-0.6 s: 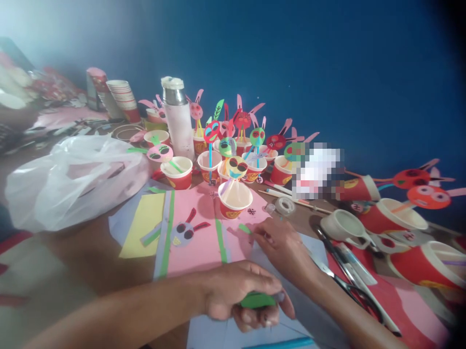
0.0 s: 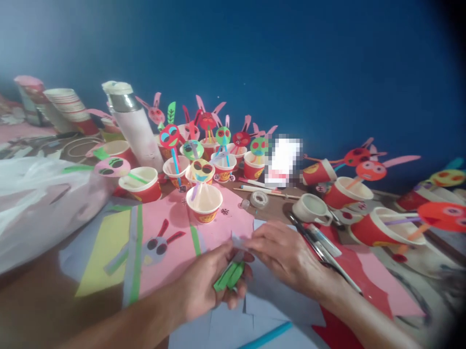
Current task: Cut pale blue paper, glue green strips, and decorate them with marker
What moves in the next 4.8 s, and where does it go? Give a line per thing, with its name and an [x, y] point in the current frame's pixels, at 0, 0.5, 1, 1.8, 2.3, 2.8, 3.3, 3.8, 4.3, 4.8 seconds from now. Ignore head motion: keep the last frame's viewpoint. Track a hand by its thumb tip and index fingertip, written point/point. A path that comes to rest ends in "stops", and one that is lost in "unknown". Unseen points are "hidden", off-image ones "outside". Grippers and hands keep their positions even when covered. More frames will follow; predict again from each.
pale blue paper bunny face with red ears: [155, 250] [155, 250] [155, 250] [155, 250] [153, 251] [140, 273] [249, 239] [247, 231] [242, 237] [246, 236]
bunch of green and pale blue paper strips: [228, 276] [211, 253] [225, 266] [242, 231] stops
left hand: [235, 242]/[247, 261] [220, 232]/[222, 226] [236, 241]/[238, 237] [119, 238]/[125, 244] [141, 260]/[142, 249] [142, 272]/[142, 273] [249, 246]/[234, 238] [178, 245]/[181, 244] [141, 250]/[146, 253] [53, 313]/[50, 328]
right hand: [254, 249]/[243, 251] [239, 257]/[241, 274] [227, 265]/[239, 278] [255, 222]/[255, 227] [251, 242]/[251, 246] [243, 256]/[241, 261] [255, 251]/[252, 247] [256, 230]/[259, 235] [254, 238]/[260, 250] [256, 235]/[258, 240]

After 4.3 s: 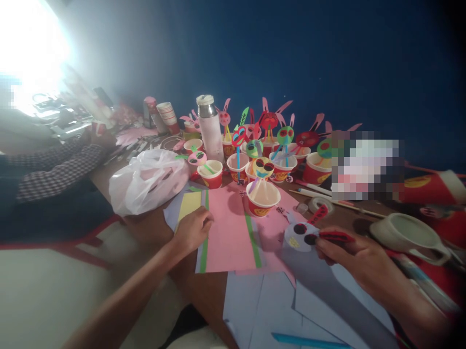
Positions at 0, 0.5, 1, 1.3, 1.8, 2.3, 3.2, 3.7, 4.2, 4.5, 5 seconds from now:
pale blue paper bunny face with red ears: [301, 237] [305, 237] [308, 236] [305, 235] [303, 232] [299, 255] [253, 300] [273, 272] [298, 234] [309, 235] [295, 236]
pale blue offcut with green stripe: [195, 225] [195, 225] [195, 225] [199, 228] [192, 219] [199, 204] [177, 204] [197, 222] hidden hidden hidden
pink paper sheet with green strips: [229, 233] [229, 233] [229, 233] [229, 233] [229, 232] [225, 224] [225, 237] [230, 239] [230, 224] stops
left hand: [210, 221]/[212, 224] [171, 240]/[168, 248] [183, 223]/[184, 224] [196, 227]/[191, 231] [190, 217]/[185, 223] [197, 206]/[192, 208] [175, 203]/[176, 197] [192, 226]/[193, 221] [194, 253]/[196, 265] [298, 228]/[283, 220] [299, 233]/[289, 237]
right hand: [316, 240]/[322, 255] [319, 239]/[319, 244] [324, 240]/[323, 244] [320, 239]/[319, 243] [321, 236]/[321, 242] [312, 255]/[309, 258] [275, 304]/[256, 292] [288, 270]/[286, 275] [312, 233]/[310, 241] [325, 234]/[321, 242] [312, 235]/[307, 239]

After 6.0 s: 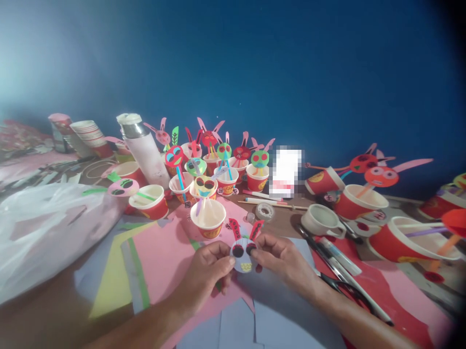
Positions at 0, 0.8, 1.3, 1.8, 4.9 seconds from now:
pale blue paper bunny face with red ears: [245, 255] [243, 266] [243, 266] [242, 267] [255, 262]
blue straw: outside outside outside outside [264, 319]
left hand: [236, 258]/[233, 266] [240, 264]/[233, 270] [239, 265]/[234, 269] [240, 267]/[234, 273] [244, 266]/[252, 257]
right hand: [249, 251]/[258, 261] [251, 262]/[260, 271] [251, 264]/[258, 271] [251, 265]/[257, 272] [261, 329]/[273, 337]

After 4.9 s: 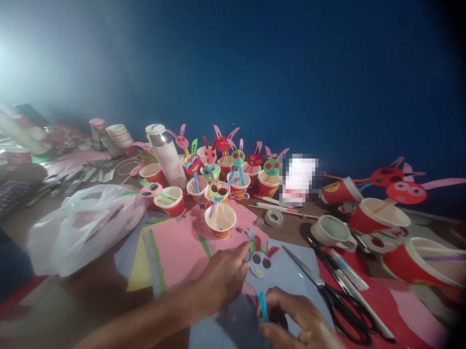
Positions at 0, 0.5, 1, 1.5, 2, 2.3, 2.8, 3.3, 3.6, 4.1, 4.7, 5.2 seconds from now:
pale blue paper bunny face with red ears: [260, 264] [264, 261] [264, 262] [259, 264] [259, 264] [259, 264] [259, 264] [259, 264] [259, 264] [260, 266] [244, 269] [234, 275]
blue straw: [264, 312] [264, 303] [249, 282] [236, 271] [234, 270] [234, 271] [233, 273] [265, 302] [241, 267] [244, 257] [224, 265] [215, 271]
green paper leaf cutout: hidden hidden hidden hidden hidden hidden [268, 229] [277, 271] [274, 274] [271, 279] [275, 275] [272, 275]
left hand: [250, 266]/[258, 259] [267, 268]/[265, 282] [250, 250]/[246, 258] [245, 246]/[243, 261] [244, 246]/[245, 260] [246, 246]/[247, 261] [251, 252]/[244, 265] [260, 296]/[266, 308] [246, 268]/[250, 269] [249, 261]/[245, 265] [229, 267]/[224, 274] [215, 273]/[209, 277]
right hand: [261, 320]/[271, 328] [255, 291]/[270, 300] [278, 259]/[276, 272] [273, 268]/[266, 266] [267, 244]/[267, 246] [266, 244]/[265, 248] [279, 235]/[277, 237] [286, 279]/[283, 281] [286, 287]/[279, 288] [285, 293]/[278, 294] [287, 290]/[279, 289] [285, 292]/[275, 285]

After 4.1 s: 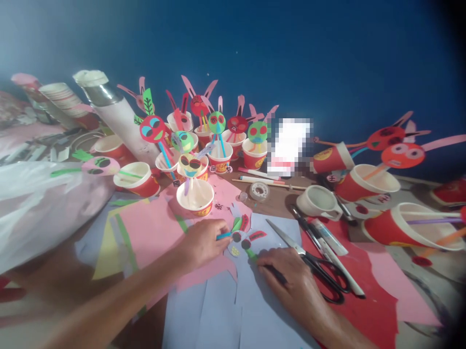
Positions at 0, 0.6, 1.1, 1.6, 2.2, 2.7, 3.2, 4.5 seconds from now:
pale blue paper bunny face with red ears: [240, 244] [220, 250] [210, 256] [208, 257] [186, 243] [203, 253] stops
blue straw: [224, 236] [199, 247] [189, 253] [194, 257] [169, 263] [200, 271] [211, 304] [220, 275]
left hand: [229, 239]/[225, 243] [206, 247]/[200, 256] [191, 254]/[183, 260] [198, 257]/[199, 257] [175, 254]/[185, 253] [194, 263]/[205, 264] [214, 280]/[230, 279] [247, 292]/[251, 266]
right hand: [265, 267]/[258, 269] [267, 265]/[259, 264] [264, 267]/[255, 261] [262, 268]/[253, 261] [262, 270]/[253, 264] [262, 269]/[253, 264] [260, 271]/[250, 261] [257, 251]/[249, 247]

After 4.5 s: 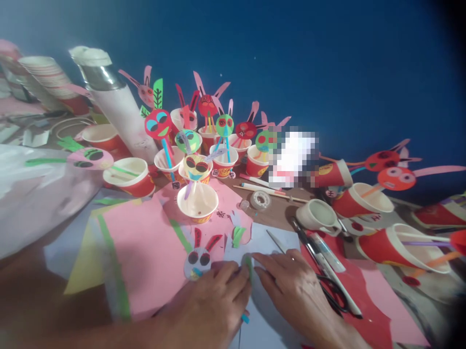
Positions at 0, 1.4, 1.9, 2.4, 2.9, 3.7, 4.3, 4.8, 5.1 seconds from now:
green paper leaf cutout: [248, 264] [267, 275] [259, 275] stops
left hand: [247, 311]/[252, 282] [242, 309]/[252, 293] [241, 307]/[252, 293] [244, 308]/[255, 291] stops
right hand: [260, 266]/[250, 261] [276, 260]/[264, 264] [267, 262]/[258, 265] [265, 263]/[259, 264] [282, 244]/[276, 244] [292, 258]/[293, 254] [314, 237]/[314, 238] [337, 254]/[334, 256] [328, 257]/[326, 258]

